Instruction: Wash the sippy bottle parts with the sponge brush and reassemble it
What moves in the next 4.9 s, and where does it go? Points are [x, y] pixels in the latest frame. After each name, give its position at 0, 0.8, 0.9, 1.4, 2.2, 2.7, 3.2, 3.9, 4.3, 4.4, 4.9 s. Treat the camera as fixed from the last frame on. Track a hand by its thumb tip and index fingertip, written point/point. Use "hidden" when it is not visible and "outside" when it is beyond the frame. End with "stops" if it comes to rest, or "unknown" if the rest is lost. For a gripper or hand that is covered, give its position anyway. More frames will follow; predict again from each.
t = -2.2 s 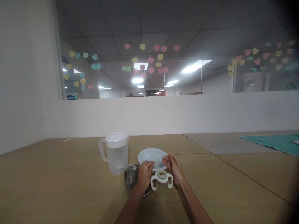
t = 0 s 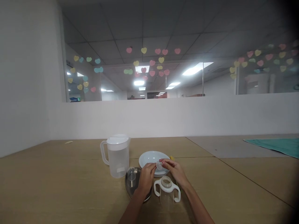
clear sippy bottle with white handles: [167, 192] [167, 192] [167, 192] [167, 192] [167, 192] [167, 192] [162, 186] [160, 185] stops
clear bottle straw insert with round top: [159, 166] [157, 163] [157, 163] [157, 164] [154, 166] [148, 142] [159, 152] [162, 175] [162, 175] [162, 175] hidden
thin wire straw brush: hidden [160, 157] [162, 158] [166, 160] [162, 163] [160, 166] stops
white bottle collar ring: hidden hidden hidden [146, 188] [146, 188] [146, 188] hidden hidden hidden [144, 176] [166, 191]
left hand: [156, 166]/[160, 165] [155, 163]/[158, 162] [156, 164]/[160, 164] [158, 163]/[160, 162] [153, 163]/[156, 164] [148, 144]/[150, 144] [158, 153]/[161, 154] [147, 176]/[152, 174] [143, 177]/[146, 179] [140, 173]/[143, 174] [162, 195]/[169, 196]
right hand: [163, 162]/[161, 162] [160, 164]/[158, 159] [159, 165]/[157, 160] [170, 157]/[168, 158] [169, 164]/[167, 163] [176, 168]/[172, 165] [167, 182]/[163, 175] [167, 179]/[163, 172] [168, 178]/[168, 165] [169, 179]/[171, 166] [167, 190]/[162, 180]

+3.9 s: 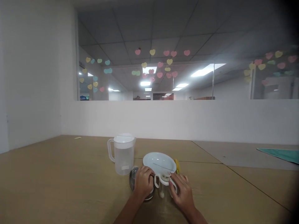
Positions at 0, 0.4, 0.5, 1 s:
white bottle collar ring: hidden hidden [148, 176] [170, 192]
left hand: [150, 176]/[156, 175] [147, 177]/[150, 179] [144, 173]/[147, 175] [166, 196]/[173, 198]
right hand: [171, 182]/[167, 174] [172, 181]/[173, 168] [173, 182]/[175, 169] [170, 192]/[166, 182]

